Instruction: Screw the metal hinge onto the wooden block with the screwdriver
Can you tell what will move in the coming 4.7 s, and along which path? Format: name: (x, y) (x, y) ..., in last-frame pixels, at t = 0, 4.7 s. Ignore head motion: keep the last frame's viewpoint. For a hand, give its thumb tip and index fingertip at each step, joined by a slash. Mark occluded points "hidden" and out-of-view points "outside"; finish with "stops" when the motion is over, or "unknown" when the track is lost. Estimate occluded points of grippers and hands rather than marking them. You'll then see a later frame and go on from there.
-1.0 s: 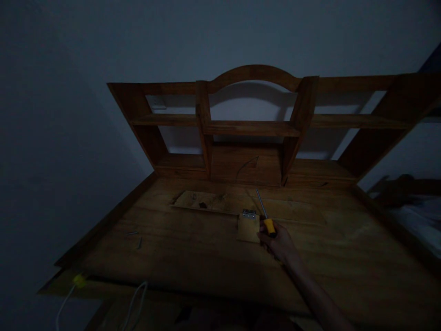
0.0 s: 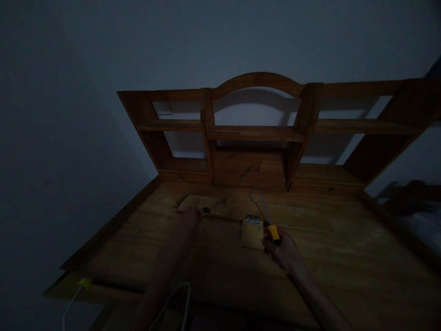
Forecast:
yellow and black screwdriver: (272, 228) (266, 207)
left hand: (201, 217)/(202, 217) (251, 220)/(249, 228)
right hand: (264, 242)/(267, 235) (272, 213)/(267, 206)

